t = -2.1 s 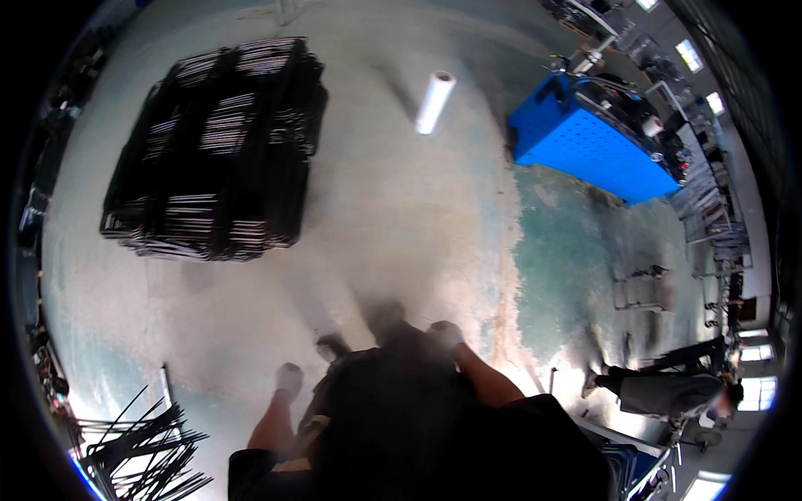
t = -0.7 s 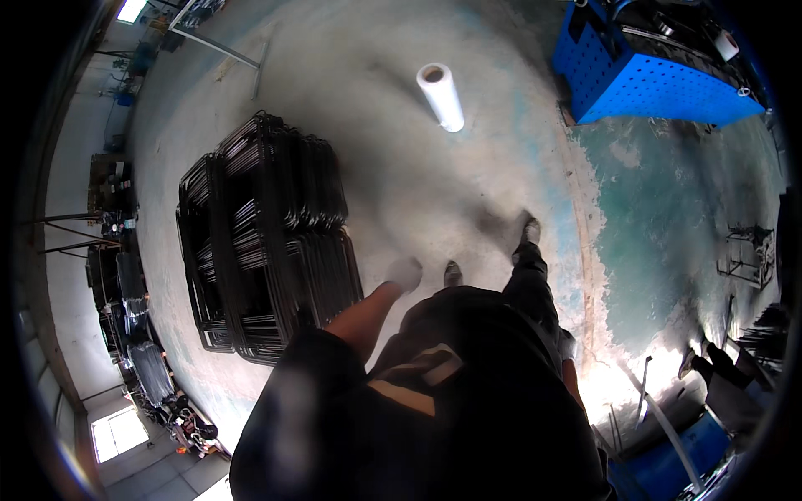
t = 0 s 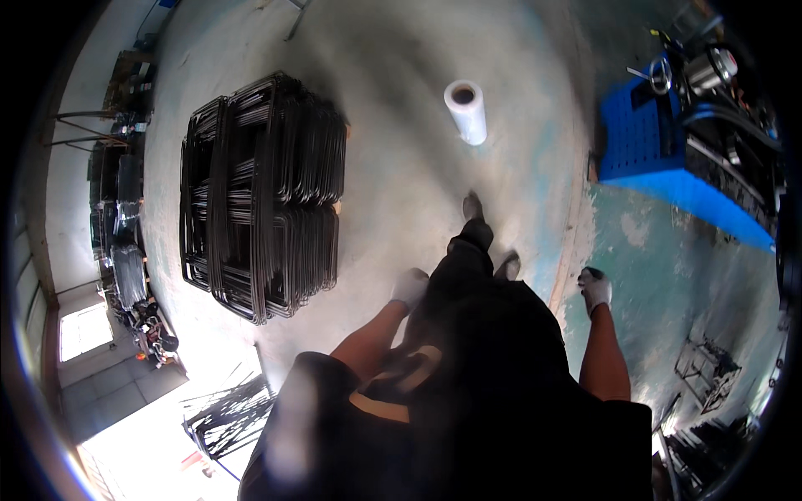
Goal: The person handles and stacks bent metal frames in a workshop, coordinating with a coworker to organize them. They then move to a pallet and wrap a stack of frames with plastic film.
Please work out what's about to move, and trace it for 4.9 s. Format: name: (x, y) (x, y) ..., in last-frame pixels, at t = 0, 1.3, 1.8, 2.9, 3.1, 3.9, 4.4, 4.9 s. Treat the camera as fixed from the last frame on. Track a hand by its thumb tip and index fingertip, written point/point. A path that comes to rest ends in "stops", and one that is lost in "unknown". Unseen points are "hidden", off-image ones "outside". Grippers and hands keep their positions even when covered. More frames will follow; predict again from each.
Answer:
left hand: (425, 277)/(427, 279) (471, 246)/(469, 249) (444, 260)/(441, 266) (467, 126)/(463, 130) (466, 126)/(465, 129) (437, 143)/(455, 145) (471, 125)/(473, 138) (472, 123)/(466, 122)
right hand: (582, 271)/(583, 270) (569, 148)/(571, 146) (528, 148)/(530, 146) (571, 119)/(572, 122) (557, 143)/(556, 146) (482, 113)/(478, 112) (563, 146)/(563, 147) (526, 127)/(524, 126)

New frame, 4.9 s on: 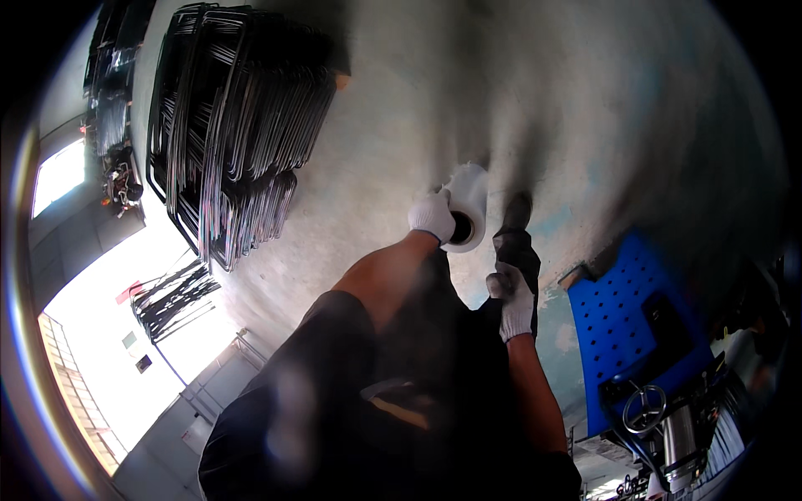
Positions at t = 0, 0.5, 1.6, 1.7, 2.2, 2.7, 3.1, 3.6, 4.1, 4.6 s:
roll of clear plastic stretch film: (464, 208) (381, 239) (249, 318) (242, 320) (219, 318) (230, 299) (234, 293) (235, 279) (237, 275) (242, 277)
left hand: (444, 214)/(444, 199) (373, 258)/(370, 242) (259, 320)/(255, 315) (251, 321)/(247, 316) (226, 323)/(224, 313) (228, 302)/(229, 293) (234, 292)/(235, 284) (221, 277)/(220, 270) (219, 274)/(219, 269) (227, 280)/(227, 275)
right hand: (490, 279)/(495, 266) (391, 270)/(425, 234) (269, 320)/(279, 324) (261, 319)/(272, 323) (238, 325)/(244, 328) (240, 307)/(243, 311) (248, 311)/(256, 310) (262, 267)/(259, 262) (245, 261)/(245, 260) (240, 267)/(243, 266)

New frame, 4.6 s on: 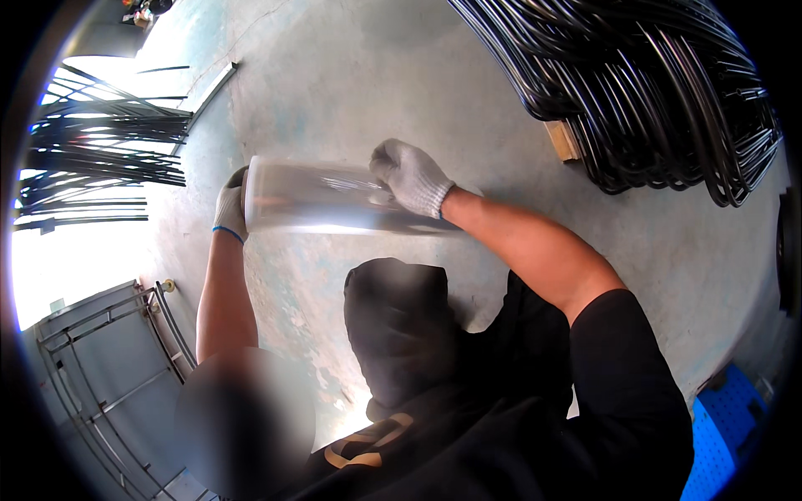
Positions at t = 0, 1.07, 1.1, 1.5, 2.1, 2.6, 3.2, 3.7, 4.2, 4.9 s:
roll of clear plastic stretch film: (355, 198) (437, 213) (444, 214) (454, 211) (456, 223) (455, 222) (451, 220) (458, 231) (455, 231) (440, 167)
left hand: (253, 174)/(262, 164) (342, 232)/(345, 223) (343, 223)/(345, 211) (427, 211)/(433, 196) (414, 236)/(414, 233) (406, 234)/(406, 226) (391, 256)/(388, 250) (399, 274)/(396, 272) (397, 267)/(395, 265) (365, 196)/(361, 199)
right hand: (375, 165)/(377, 167) (457, 227)/(464, 220) (462, 230)/(470, 222) (483, 218)/(486, 210) (492, 231)/(489, 211) (449, 242)/(448, 236) (449, 251)/(450, 243) (374, 224)/(382, 212) (354, 232)/(358, 232) (419, 188)/(419, 172)

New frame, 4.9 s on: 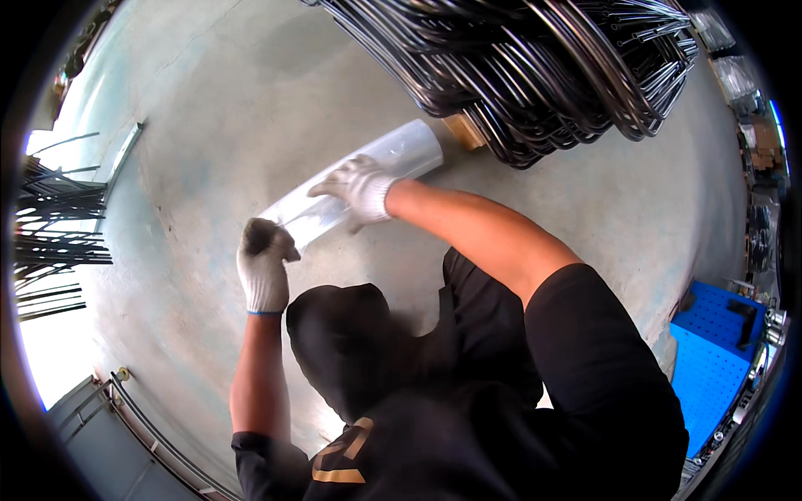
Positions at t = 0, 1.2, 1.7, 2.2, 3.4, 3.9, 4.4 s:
roll of clear plastic stretch film: (351, 185) (295, 97) (320, 111) stops
left hand: (282, 229)/(279, 234) (469, 167)/(466, 161) (459, 185)/(458, 168) (446, 153)/(441, 155) (482, 150)/(476, 138) (493, 150)/(477, 141) (486, 147)/(472, 142)
right hand: (334, 210)/(330, 194) (547, 211)/(559, 195) (539, 181)/(537, 166) (490, 141)/(507, 118) (472, 148)/(474, 136) (466, 144)/(470, 132) (481, 144)/(481, 134)

